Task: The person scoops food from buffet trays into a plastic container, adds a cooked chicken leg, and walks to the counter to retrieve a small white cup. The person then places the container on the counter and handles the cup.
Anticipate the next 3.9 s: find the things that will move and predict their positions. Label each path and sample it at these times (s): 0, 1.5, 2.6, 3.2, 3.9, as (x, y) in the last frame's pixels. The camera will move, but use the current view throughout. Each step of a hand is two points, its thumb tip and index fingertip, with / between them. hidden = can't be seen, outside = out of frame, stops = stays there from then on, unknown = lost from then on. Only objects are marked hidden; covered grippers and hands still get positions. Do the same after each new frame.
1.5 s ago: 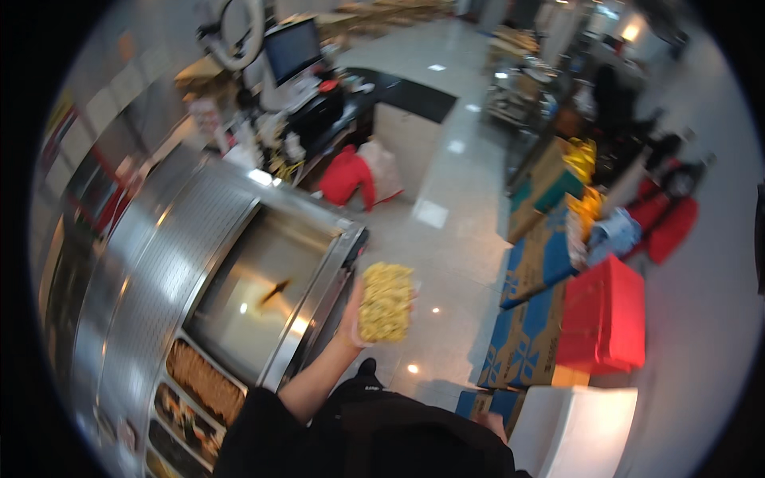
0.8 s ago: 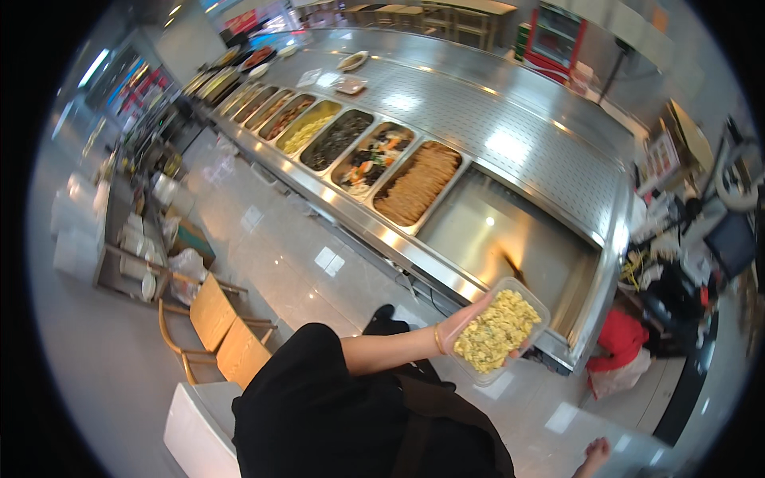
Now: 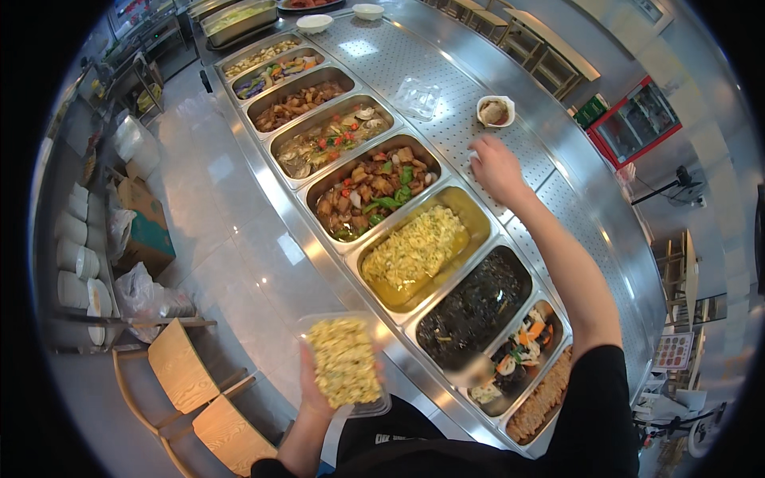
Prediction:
clear plastic container of scrambled eggs: (345, 362) (507, 445) outside outside outside
clear plastic lid: (418, 98) outside outside outside outside
left hand: (296, 343)/(353, 330) (519, 422)/(537, 422) outside outside outside
right hand: (476, 160)/(473, 150) outside/(562, 474) outside outside outside

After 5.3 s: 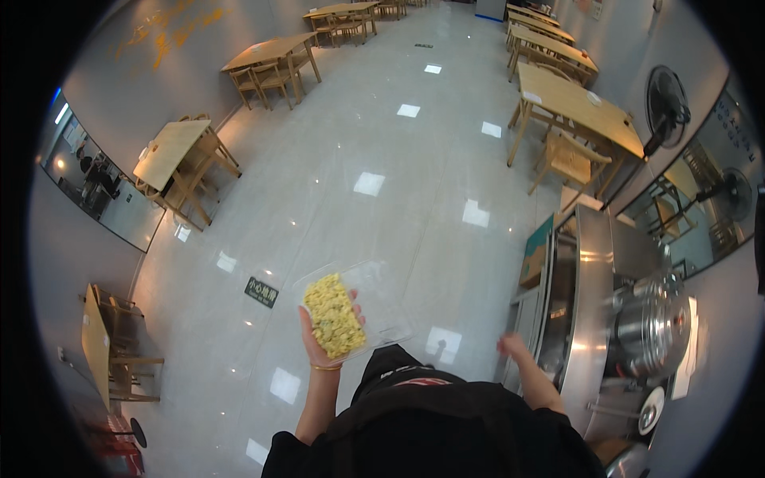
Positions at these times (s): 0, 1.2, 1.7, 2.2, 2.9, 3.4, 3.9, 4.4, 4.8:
clear plastic container of scrambled eggs: (333, 315) (364, 89) (366, 92) (365, 96) (352, 53) (346, 43) (354, 23) (351, 19) (352, 12)
clear plastic lid: (378, 304) (385, 85) (385, 89) (385, 93) (367, 51) (359, 41) (365, 21) (361, 15) (359, 11)
left hand: (298, 305)/(336, 284) (347, 82)/(365, 82) (350, 84)/(365, 83) (349, 92)/(365, 88) (341, 51)/(353, 49) (335, 41)/(345, 40) (345, 21)/(355, 20) (343, 18)/(351, 18) (344, 11)/(351, 11)
right hand: (499, 340)/(497, 345) (473, 146)/(472, 151) (485, 193)/(485, 197) (477, 160)/(480, 164) (452, 149)/(451, 150) (411, 58)/(410, 60) (427, 90)/(426, 90) (414, 47)/(413, 49) (402, 44)/(403, 45)

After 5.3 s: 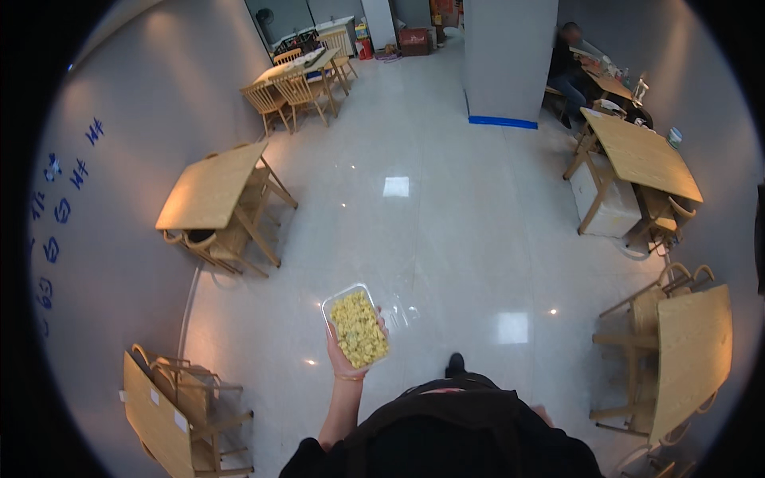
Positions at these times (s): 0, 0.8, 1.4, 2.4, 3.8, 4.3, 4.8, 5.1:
clear plastic container of scrambled eggs: (357, 327) (370, 134) (381, 94) (395, 47) (431, 23) (452, 17) (456, 16) (464, 10)
clear plastic lid: (399, 323) (399, 131) (402, 92) (409, 47) (440, 23) (460, 16) (463, 16) (471, 10)
left hand: (321, 319)/(357, 299) (348, 126)/(373, 122) (363, 89)/(381, 88) (384, 43)/(395, 44) (423, 21)/(431, 22) (446, 15)/(454, 15) (451, 14)/(457, 15) (460, 8)/(466, 9)
right hand: (516, 408)/(514, 412) (508, 310)/(509, 315) (472, 122)/(471, 126) (466, 85)/(466, 88) (460, 42)/(459, 44) (482, 50)/(482, 51) (474, 23)/(474, 25) (487, 24)/(487, 26)

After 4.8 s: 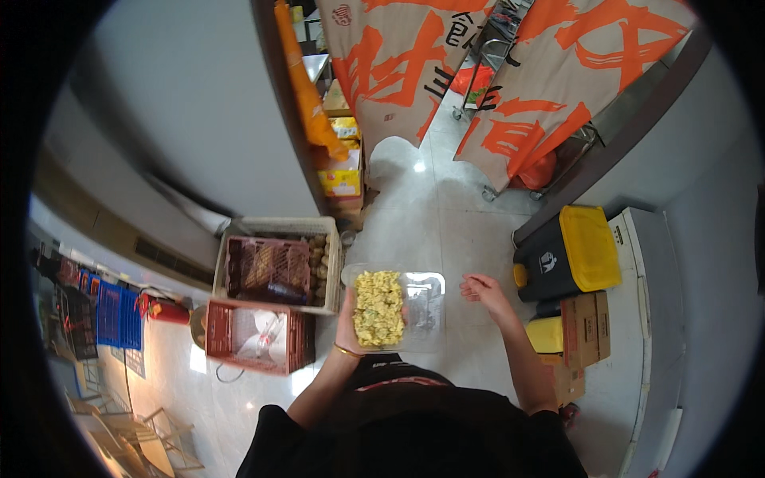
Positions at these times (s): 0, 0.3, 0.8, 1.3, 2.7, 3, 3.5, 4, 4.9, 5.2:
clear plastic container of scrambled eggs: (378, 307) (443, 197) (487, 109) (476, 56) (447, 6) (453, 6) (463, 8) (474, 9) stops
clear plastic lid: (421, 311) (481, 208) (513, 121) (497, 64) (460, 11) (465, 10) (473, 11) (483, 12) stops
beige curtain panel with orange lettering: (562, 84) (562, 84) (562, 84) (559, 58) hidden hidden hidden hidden hidden hidden
left hand: (347, 287)/(388, 282) (420, 173)/(455, 180) (473, 93)/(497, 104) (464, 46)/(483, 53) (439, 1)/(450, 6) (446, 1)/(457, 6) (458, 4)/(467, 8) (470, 6)/(479, 10) stops
right hand: (468, 285)/(463, 284) (520, 267)/(515, 268) (547, 111)/(543, 109) (554, 63)/(560, 62) (492, 36)/(490, 39) (493, 30)/(491, 32) (500, 21)/(498, 22) (509, 18)/(507, 20) (507, 21)/(501, 22) (509, 19)/(507, 18)

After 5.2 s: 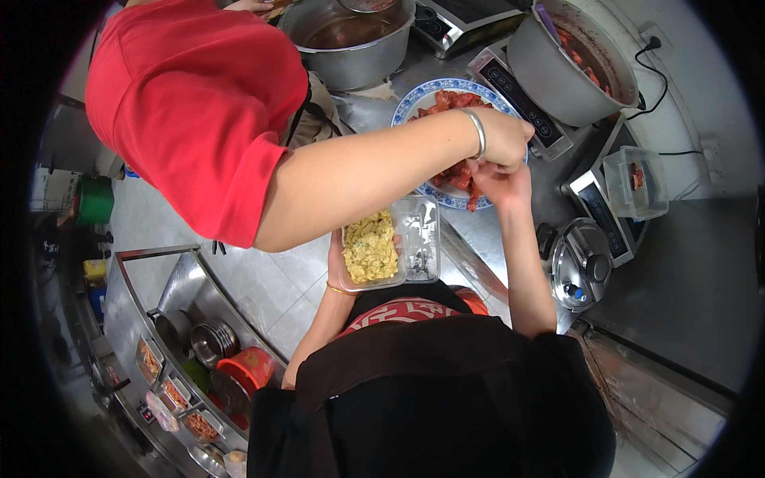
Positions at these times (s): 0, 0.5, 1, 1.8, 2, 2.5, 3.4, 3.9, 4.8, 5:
clear plastic container of scrambled eggs: (371, 245) (379, 233) (417, 206) (418, 203) (412, 206) (389, 205) (355, 211) (358, 215) (419, 196) (417, 191)
clear plastic lid: (417, 239) (428, 235) (456, 200) (455, 192) (455, 192) (434, 195) (404, 196) (403, 199) (464, 183) (460, 181)
metal serving tongs: hidden (551, 129) (473, 208) (451, 198) (436, 209) (490, 190) (535, 225) (544, 222) (486, 215) (475, 235)
cooked red chicken leg: (475, 189) (475, 189) (475, 189) (475, 189) (475, 189) (481, 187) (490, 184) (499, 166) (433, 178) (429, 175)
left hand: (335, 217)/(379, 209) (344, 206)/(391, 200) (375, 190)/(421, 177) (377, 187)/(420, 171) (375, 189)/(419, 174) (350, 191)/(391, 175) (318, 202)/(357, 182) (319, 206)/(358, 186) (377, 179)/(419, 162) (380, 173)/(419, 157)
right hand: (506, 145)/(493, 133) (555, 151)/(535, 142) (488, 244)/(493, 228) (478, 237)/(477, 212) (467, 248)/(464, 217) (498, 226)/(509, 208) (530, 227)/(530, 238) (545, 226)/(534, 221) (488, 255)/(486, 243) (488, 265)/(490, 240)

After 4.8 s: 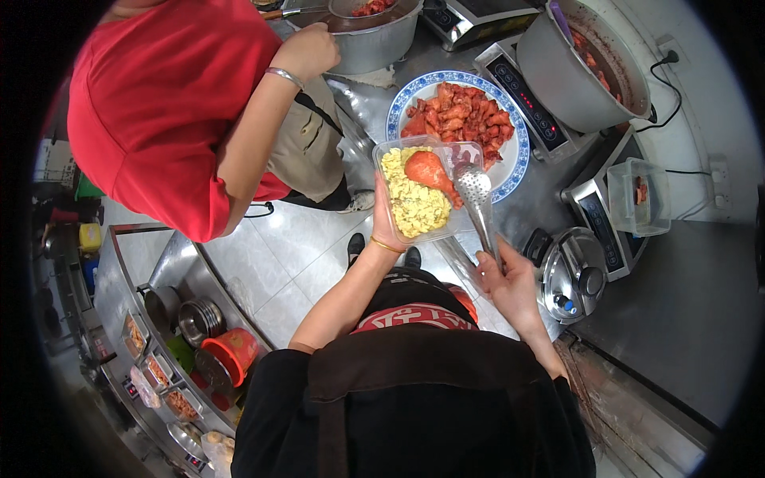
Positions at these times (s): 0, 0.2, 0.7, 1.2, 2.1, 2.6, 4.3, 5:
clear plastic container of scrambled eggs: (415, 190) (414, 185) (414, 189) (334, 245) (306, 338) (319, 346) outside outside
clear plastic lid: (463, 182) (458, 179) (461, 180) (379, 220) (326, 310) (340, 331) outside outside
metal serving tongs: (482, 216) (468, 236) (470, 211) (501, 160) hidden hidden hidden hidden
cooked red chicken leg: (430, 173) (426, 169) (424, 171) (337, 229) (295, 328) (307, 329) outside outside
small scrap of scrambled egg: hidden hidden hidden hidden (343, 258) (377, 249) outside hidden
left hand: (374, 170)/(418, 156) (377, 164)/(419, 151) (378, 167)/(420, 154) (294, 246)/(328, 217) (282, 349)/(298, 319) (309, 350)/(315, 340) outside outside
right hand: (480, 257)/(479, 245) (479, 268)/(484, 242) (485, 246)/(489, 217) (508, 181)/(519, 158) (388, 262)/(385, 259) (382, 248)/(381, 243) outside outside

